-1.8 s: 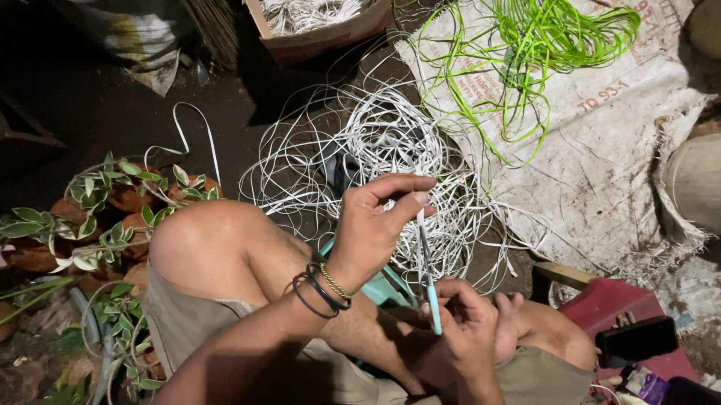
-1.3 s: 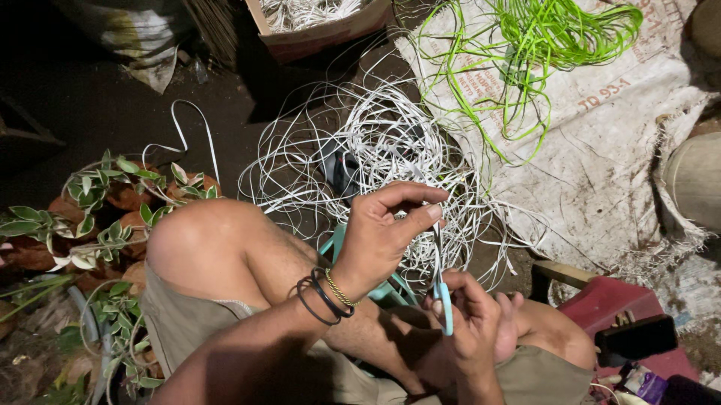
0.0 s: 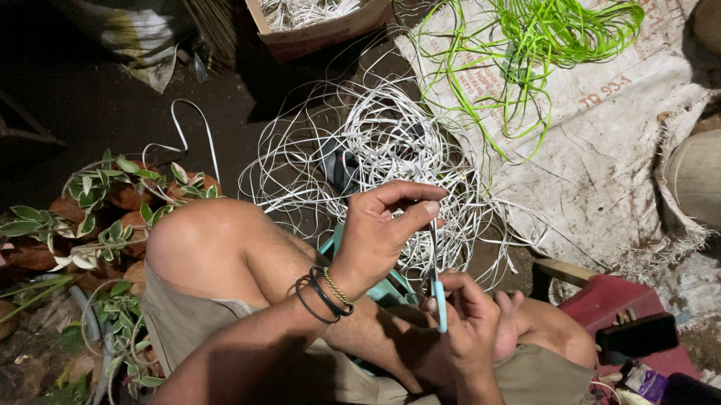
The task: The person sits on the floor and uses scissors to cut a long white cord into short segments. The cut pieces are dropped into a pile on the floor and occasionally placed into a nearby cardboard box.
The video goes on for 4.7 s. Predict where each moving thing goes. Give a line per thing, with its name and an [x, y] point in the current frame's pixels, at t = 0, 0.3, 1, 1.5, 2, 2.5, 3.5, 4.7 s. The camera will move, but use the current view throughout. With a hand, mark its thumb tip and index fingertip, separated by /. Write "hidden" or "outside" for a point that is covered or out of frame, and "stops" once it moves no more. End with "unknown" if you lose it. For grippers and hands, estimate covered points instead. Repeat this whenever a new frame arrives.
light blue scissors: [436, 279] [434, 279] [439, 281] [436, 278] [438, 281] [440, 281] [465, 296] outside
long flat white cord: [434, 222] [429, 203] [436, 225] [431, 202] [437, 225] [437, 223] [410, 217] [678, 81]
left hand: [433, 206]/[444, 191] [431, 205]/[440, 184] [439, 213]/[446, 193] [434, 210]/[439, 177] [437, 213]/[445, 193] [435, 211]/[446, 194] [408, 192]/[422, 182] outside/[576, 347]
right hand: [440, 302]/[435, 287] [431, 302]/[432, 293] [435, 302]/[434, 287] [437, 302]/[438, 289] [435, 303]/[435, 289] [438, 304]/[440, 289] [450, 305]/[456, 283] [697, 297]/[694, 303]

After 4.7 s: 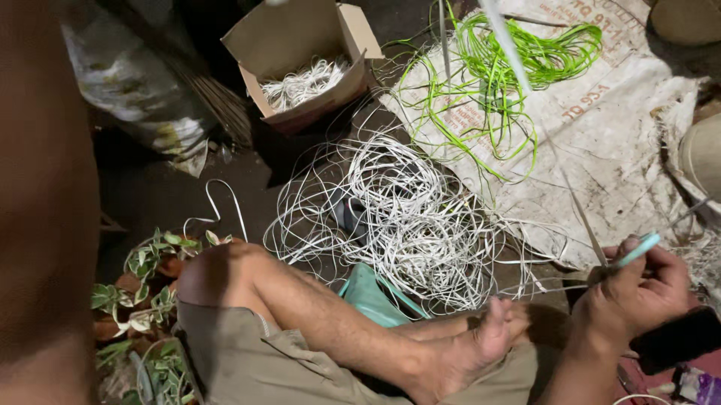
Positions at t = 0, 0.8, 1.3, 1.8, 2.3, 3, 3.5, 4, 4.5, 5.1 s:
light blue scissors: [659, 234] [570, 229] [634, 235] [644, 240] [495, 216] hidden hidden hidden [526, 223] [505, 209]
long flat white cord: [520, 77] [453, 237] [374, 160] [331, 168] [359, 192] [209, 197] [444, 242] [319, 190] [279, 208] [354, 188]
left hand: [477, 399]/[506, 320] [415, 210]/[413, 206] [292, 96]/[293, 83] [43, 21]/outside [329, 156]/[320, 132] [101, 148]/[102, 139] [451, 251]/[455, 227] [285, 165]/[275, 159] [153, 168]/[140, 164] [368, 200]/[360, 181]
right hand: [630, 253]/[633, 259] [563, 240]/[571, 235] [620, 250]/[625, 250] [627, 254]/[625, 260] [483, 240]/[481, 222] [560, 232]/[562, 234] unknown

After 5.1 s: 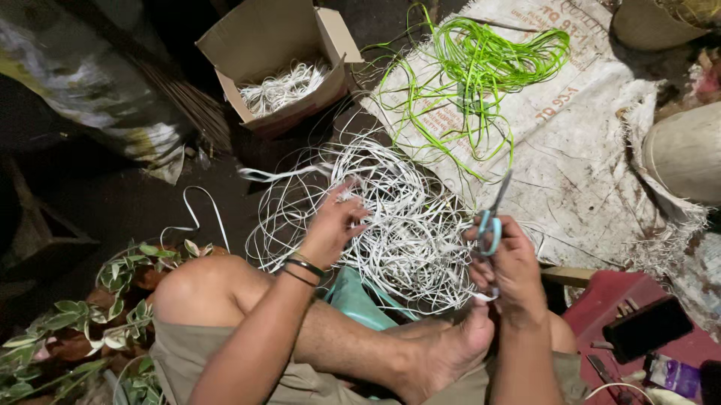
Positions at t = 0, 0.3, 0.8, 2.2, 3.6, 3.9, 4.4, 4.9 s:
light blue scissors: [492, 214] [464, 224] [607, 204] [513, 193] [419, 267] [478, 231] [485, 211] [425, 252]
long flat white cord: [344, 189] [446, 272] [344, 157] [419, 228] [370, 241] [265, 226] [305, 191] [375, 265]
left hand: [357, 201]/[351, 183] [435, 268]/[441, 264] [276, 132]/[269, 129] [390, 234]/[382, 234] [375, 262]/[383, 253] [239, 215]/[250, 208] [322, 215]/[326, 201] [376, 269]/[378, 237]
right hand: [492, 232]/[484, 222] [470, 239]/[463, 228] [598, 215]/[597, 217] [515, 215]/[491, 209] [381, 294]/[418, 263] [456, 255]/[475, 244] [519, 220]/[529, 210] [434, 276]/[443, 234]

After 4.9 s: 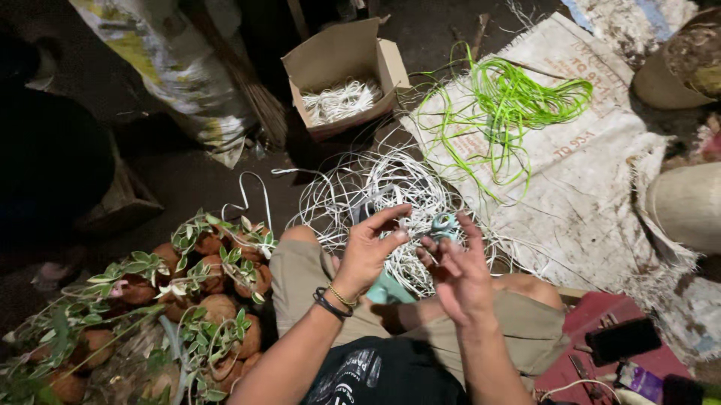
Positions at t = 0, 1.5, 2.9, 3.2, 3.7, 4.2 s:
light blue scissors: [444, 227] [456, 339] [421, 308] [416, 310] [421, 317] [431, 332]
long flat white cord: [403, 231] [340, 234] [384, 229] [383, 231] [393, 247] [400, 233]
left hand: [404, 233]/[408, 209] [336, 250]/[336, 242] [387, 230]/[392, 202] [386, 235]/[391, 207] [400, 254]/[404, 229] [407, 258]/[415, 231]
right hand: [450, 245]/[461, 215] [463, 348]/[466, 343] [430, 334]/[416, 320] [425, 336]/[416, 323] [430, 344]/[421, 331] [437, 366]/[427, 333]

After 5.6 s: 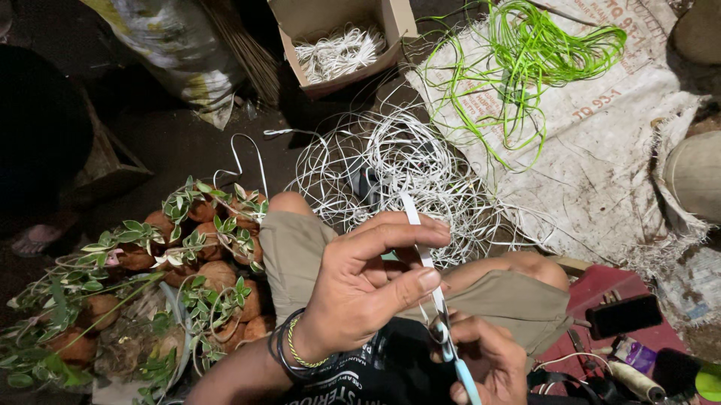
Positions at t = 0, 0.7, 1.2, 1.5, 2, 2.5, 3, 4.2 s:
long flat white cord: [422, 247] [414, 245] [412, 247] [401, 236] [405, 247] [406, 244] [406, 248] [394, 248]
left hand: [430, 277]/[442, 237] [419, 257]/[430, 230] [419, 268]/[429, 239] [409, 249]/[420, 225] [414, 266]/[423, 241] [413, 265]/[419, 234] [413, 271]/[417, 235] [404, 273]/[409, 243]
right hand: [457, 391]/[442, 339] [447, 376]/[443, 348] [442, 374]/[441, 347] [440, 364]/[441, 346] [440, 368]/[437, 342] [442, 371]/[434, 340] [436, 369]/[437, 345] [435, 375]/[435, 350]

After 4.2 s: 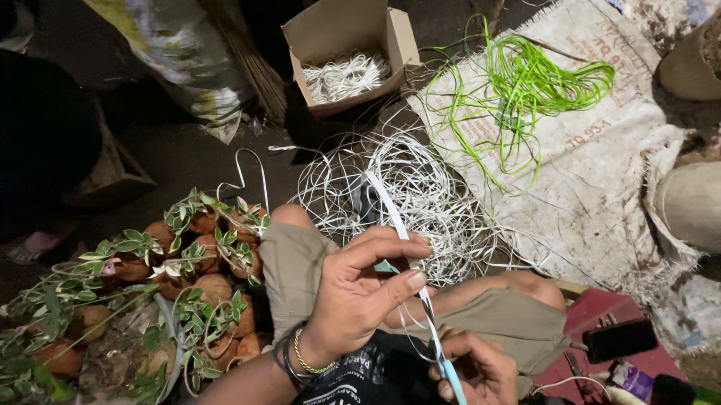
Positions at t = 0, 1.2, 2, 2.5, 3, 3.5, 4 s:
left hand: [418, 278]/[425, 249] [425, 277]/[434, 258] [426, 271]/[437, 255] [421, 268]/[425, 232] [422, 268]/[431, 247] [420, 267]/[432, 246] [422, 266]/[429, 238]
right hand: [440, 384]/[439, 360] [446, 381]/[439, 352] [443, 375]/[441, 351] [436, 368]/[440, 353] [442, 376]/[439, 352] stops

